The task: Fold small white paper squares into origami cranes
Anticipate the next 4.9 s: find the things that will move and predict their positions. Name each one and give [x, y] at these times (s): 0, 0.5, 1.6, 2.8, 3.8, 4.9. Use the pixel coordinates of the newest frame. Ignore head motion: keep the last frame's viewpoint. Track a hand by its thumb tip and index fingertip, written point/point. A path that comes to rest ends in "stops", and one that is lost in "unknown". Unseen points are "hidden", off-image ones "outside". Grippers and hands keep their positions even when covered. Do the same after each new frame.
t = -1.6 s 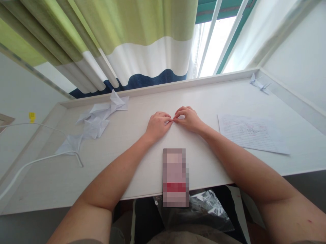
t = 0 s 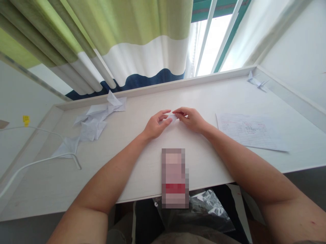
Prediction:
left hand: [172, 119]/[171, 112] [172, 120]/[170, 116] [168, 115]/[169, 118] [169, 120]/[169, 122] [168, 124]/[170, 125] [168, 124]/[168, 122]
right hand: [176, 115]/[171, 116] [174, 114]/[171, 114] [175, 113]/[172, 116] [174, 120]/[172, 122] [174, 124]/[171, 126] [175, 125]/[173, 127]

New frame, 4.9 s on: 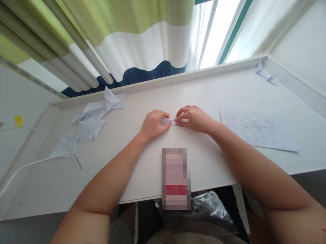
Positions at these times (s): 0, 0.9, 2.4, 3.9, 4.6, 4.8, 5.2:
small white folded origami paper: [172, 122] [172, 121] [173, 115] [173, 115] [173, 113] [173, 112] [173, 115]
left hand: [168, 123]/[169, 120] [169, 123]/[170, 121] [173, 118]/[171, 111] [173, 119]/[171, 113] [173, 116]/[168, 115] [173, 114]/[169, 116] [175, 115]/[172, 118]
right hand: [176, 123]/[174, 125] [177, 118]/[176, 121] [174, 111]/[174, 109] [174, 116]/[174, 110] [171, 115]/[174, 116] [172, 115]/[175, 118] [173, 118]/[175, 121]

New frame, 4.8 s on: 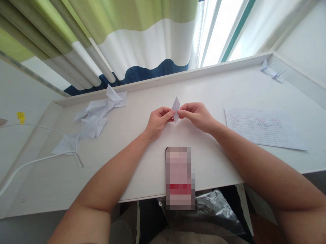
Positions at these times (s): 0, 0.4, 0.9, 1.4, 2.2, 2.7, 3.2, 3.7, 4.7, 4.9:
small white folded origami paper: [176, 109] [176, 112] [177, 114] [177, 114] [177, 109] [177, 107] [175, 115] [173, 119] [177, 117] [176, 118]
left hand: [176, 111]/[173, 114] [179, 112]/[176, 115] [177, 112]/[174, 119] [180, 117]/[177, 116] [178, 112]/[175, 107] [177, 111]/[175, 108] [176, 112]/[176, 113] [174, 118]/[174, 118] stops
right hand: [176, 112]/[178, 116] [177, 115]/[178, 119] [179, 115]/[181, 121] [180, 114]/[181, 120] [174, 112]/[180, 115] [178, 116]/[172, 115] [178, 116]/[174, 113] [177, 121]/[173, 124] [177, 119]/[174, 118] [177, 118]/[174, 120]

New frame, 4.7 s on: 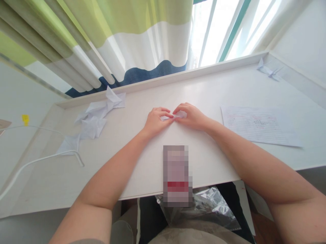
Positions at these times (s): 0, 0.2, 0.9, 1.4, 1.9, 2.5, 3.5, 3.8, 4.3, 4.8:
small white folded origami paper: [175, 117] [174, 117] [175, 117] [174, 116] [176, 112] [174, 112] [174, 114] [174, 112] stops
left hand: [173, 119]/[174, 118] [172, 118]/[173, 118] [170, 118]/[172, 120] [172, 118]/[172, 117] [175, 115]/[173, 113] [179, 115]/[175, 114] [179, 115]/[175, 116] [178, 114]/[178, 118] [175, 109]/[176, 118] [173, 109]/[174, 119]
right hand: [175, 118]/[172, 117] [175, 118]/[173, 120] [177, 115]/[173, 116] [175, 119]/[175, 118] [173, 114]/[174, 108] [172, 111]/[173, 104] [173, 113]/[172, 115] [173, 112]/[172, 115] [173, 112]/[170, 113] [172, 113]/[170, 115]

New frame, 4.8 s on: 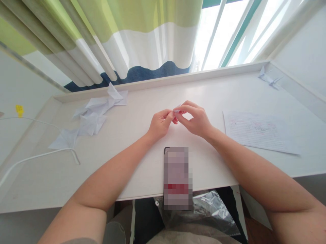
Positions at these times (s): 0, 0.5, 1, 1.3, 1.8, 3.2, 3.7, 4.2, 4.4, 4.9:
left hand: [177, 110]/[177, 120] [178, 110]/[178, 118] [179, 115]/[180, 119] [179, 114]/[181, 118] [177, 110]/[181, 117] [177, 112]/[172, 108] [177, 113]/[176, 107] [175, 113]/[176, 108] [176, 113]/[176, 110] [176, 112]/[176, 112]
right hand: [176, 114]/[173, 115] [176, 115]/[170, 112] [177, 115]/[178, 117] [174, 116]/[179, 109] [173, 117]/[177, 111] [174, 112]/[173, 108] [175, 112]/[174, 110] [175, 112]/[172, 111] [175, 112]/[173, 111] [176, 112]/[174, 113]

